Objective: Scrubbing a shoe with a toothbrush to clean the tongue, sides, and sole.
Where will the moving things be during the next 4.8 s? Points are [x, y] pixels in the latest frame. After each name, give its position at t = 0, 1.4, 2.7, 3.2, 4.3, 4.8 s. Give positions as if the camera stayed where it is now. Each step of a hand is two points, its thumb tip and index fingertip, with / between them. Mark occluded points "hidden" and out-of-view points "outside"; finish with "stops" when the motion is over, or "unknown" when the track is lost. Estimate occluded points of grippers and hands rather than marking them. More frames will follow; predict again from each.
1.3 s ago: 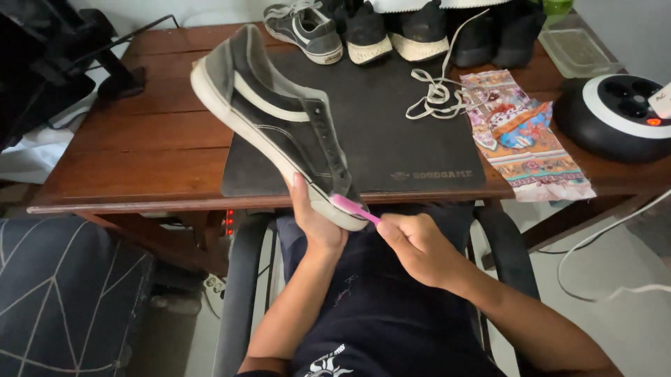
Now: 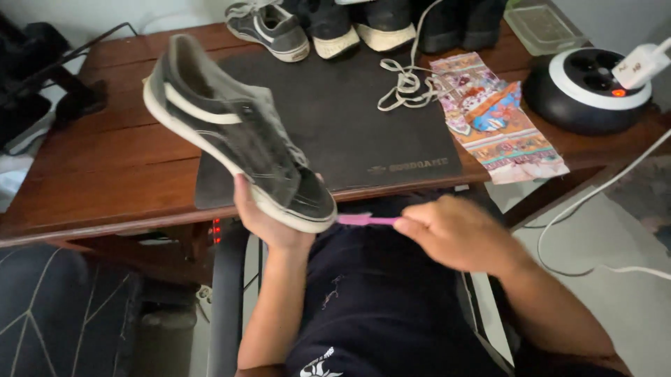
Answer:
black and gray sneaker with white stripe, unlaced: [239, 134] [278, 131] [343, 159] [361, 164] [339, 154] [330, 152]
pink toothbrush: [384, 221] [570, 13] [395, 151] [396, 188] [389, 220] [383, 231]
left hand: [243, 179]/[260, 147] [269, 171]/[315, 142] [324, 175]/[359, 157] [348, 212]/[344, 147] [311, 172]/[332, 150] [307, 173]/[329, 153]
right hand: [399, 217]/[421, 242] [569, 12]/[605, 17] [409, 154]/[400, 148] [419, 192]/[409, 184] [401, 229]/[398, 226] [396, 229]/[386, 229]

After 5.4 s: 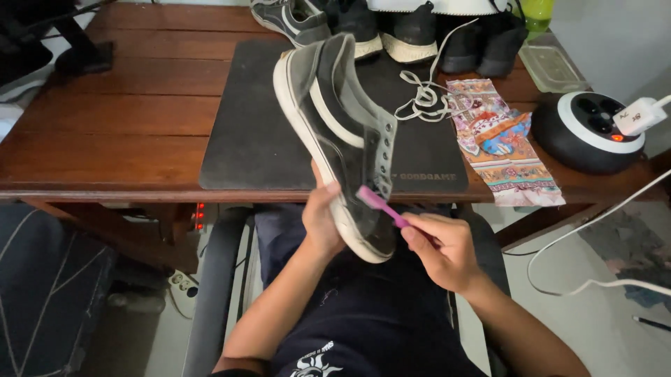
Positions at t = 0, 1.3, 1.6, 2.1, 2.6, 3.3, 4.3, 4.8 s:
black and gray sneaker with white stripe, unlaced: [339, 147] [386, 190] [383, 189] [363, 179] [351, 182] [303, 174] [295, 244] [298, 244]
pink toothbrush: [394, 215] [416, 195] [416, 195] [405, 205] [406, 207] [406, 221] [414, 237] [397, 246]
left hand: [338, 188]/[330, 142] [392, 210]/[365, 155] [394, 209]/[367, 158] [370, 195]/[344, 149] [349, 179]/[343, 150] [333, 196]/[282, 170] [314, 216]/[286, 184] [306, 221]/[287, 186]
right hand: [403, 228]/[395, 222] [430, 210]/[420, 205] [430, 209]/[418, 202] [423, 217]/[418, 208] [419, 219]/[413, 210] [430, 229]/[408, 227] [434, 241]/[419, 240] [420, 249]/[402, 241]

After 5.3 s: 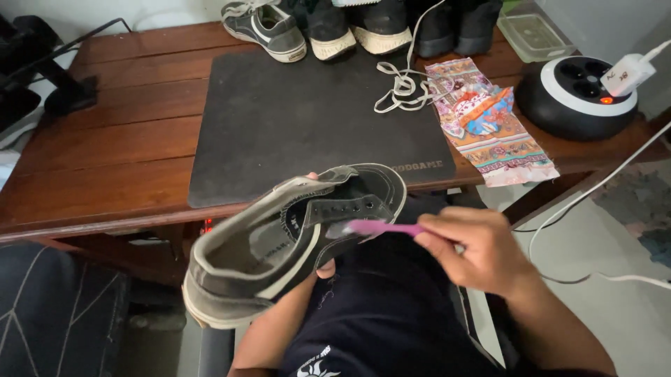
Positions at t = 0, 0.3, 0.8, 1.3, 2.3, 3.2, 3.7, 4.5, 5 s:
black and gray sneaker with white stripe, unlaced: [294, 241] [309, 220] [343, 188] [328, 151] [363, 148] [368, 142] [368, 147] [378, 160] [375, 163]
pink toothbrush: [401, 228] [397, 226] [413, 219] [394, 117] [413, 131] [375, 189] [417, 151] [384, 184] [407, 159]
left hand: [336, 205]/[314, 167] [342, 210]/[325, 169] [340, 198]/[333, 165] [326, 153]/[248, 137] [336, 139]/[353, 122] [325, 146]/[342, 126] [329, 151]/[345, 128] [348, 165]/[364, 140] [350, 169]/[367, 145]
right hand: [419, 232]/[408, 226] [415, 225]/[404, 224] [410, 243]/[404, 224] [381, 151]/[381, 144] [430, 146]/[433, 131] [389, 190]/[388, 196] [431, 160]/[434, 171] [395, 190]/[401, 195] [419, 172]/[424, 183]

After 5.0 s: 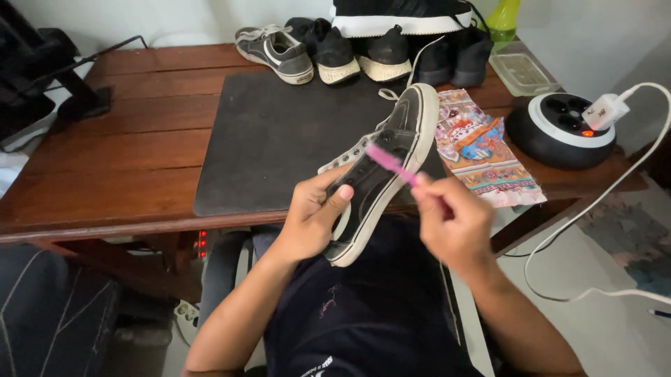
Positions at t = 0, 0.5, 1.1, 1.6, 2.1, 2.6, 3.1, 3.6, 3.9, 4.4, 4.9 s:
black and gray sneaker with white stripe, unlaced: [377, 176] [382, 189] [368, 225] [368, 214] [374, 220] [369, 215] [360, 175] [361, 182] [355, 178] [333, 172] [335, 176]
pink toothbrush: [406, 175] [398, 190] [386, 196] [433, 182] [422, 182] [424, 190] [396, 163] [416, 156] [412, 156] [364, 179] [341, 201]
left hand: [354, 181]/[370, 159] [357, 184]/[376, 170] [365, 208]/[386, 188] [357, 202]/[379, 184] [362, 210]/[384, 195] [350, 213]/[360, 197] [339, 200]/[351, 148] [340, 207]/[358, 150] [335, 201]/[349, 144] [314, 182]/[328, 126] [261, 157]/[325, 130]
right hand: [417, 187]/[421, 198] [414, 193]/[421, 196] [395, 188]/[405, 195] [444, 180]/[453, 182] [432, 180]/[442, 182] [433, 187]/[437, 188] [414, 166]/[418, 179] [426, 162]/[432, 172] [424, 167]/[428, 175] [374, 193]/[372, 191] [352, 208]/[351, 209]

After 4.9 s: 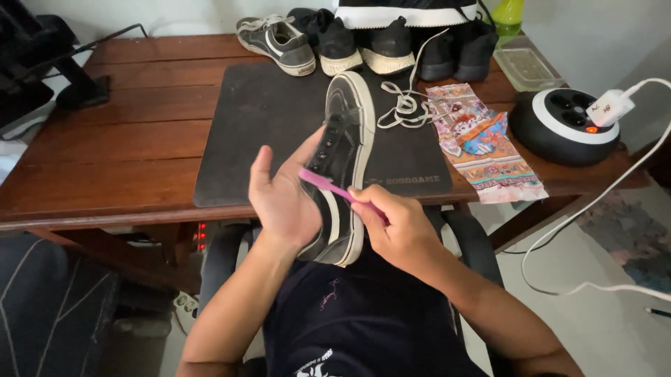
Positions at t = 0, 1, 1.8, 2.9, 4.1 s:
pink toothbrush: [344, 195] [351, 193] [380, 153] [362, 184] [413, 155]
left hand: [264, 149]/[328, 123] [304, 146]/[316, 118] [313, 151]/[325, 124] [313, 151]/[324, 127] [311, 156]/[330, 133]
right hand: [354, 202]/[354, 203] [359, 203]/[361, 201] [393, 167]/[394, 172] [367, 193]/[372, 195] [418, 171]/[415, 168]

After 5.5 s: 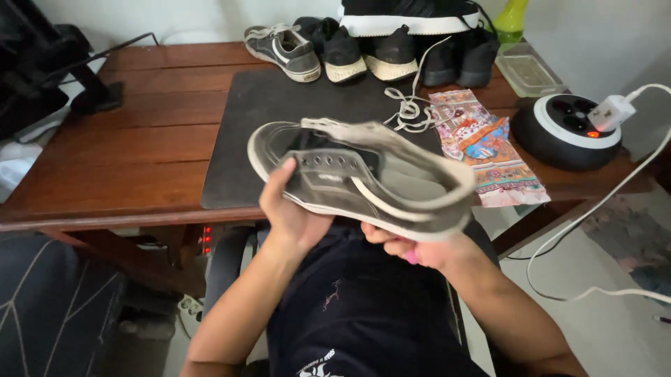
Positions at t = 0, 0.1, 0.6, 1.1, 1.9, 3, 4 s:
black and gray sneaker with white stripe, unlaced: [359, 180] [339, 167] [292, 148] [301, 132] [317, 142] [291, 183] [241, 201]
pink toothbrush: [410, 257] [405, 243] [399, 200] [553, 45] [562, 53] [383, 195] [358, 213]
left hand: [294, 162]/[316, 141] [278, 154]/[296, 133] [311, 192]/[285, 170] [287, 143]/[296, 110] [279, 118]/[320, 103] [277, 180]/[310, 161] [279, 212]/[296, 167]
right hand: [374, 209]/[374, 219] [390, 182]/[396, 190] [411, 160]/[377, 172] [554, 46]/[560, 51] [558, 73]/[571, 66] [395, 181]/[403, 188] [372, 210]/[381, 205]

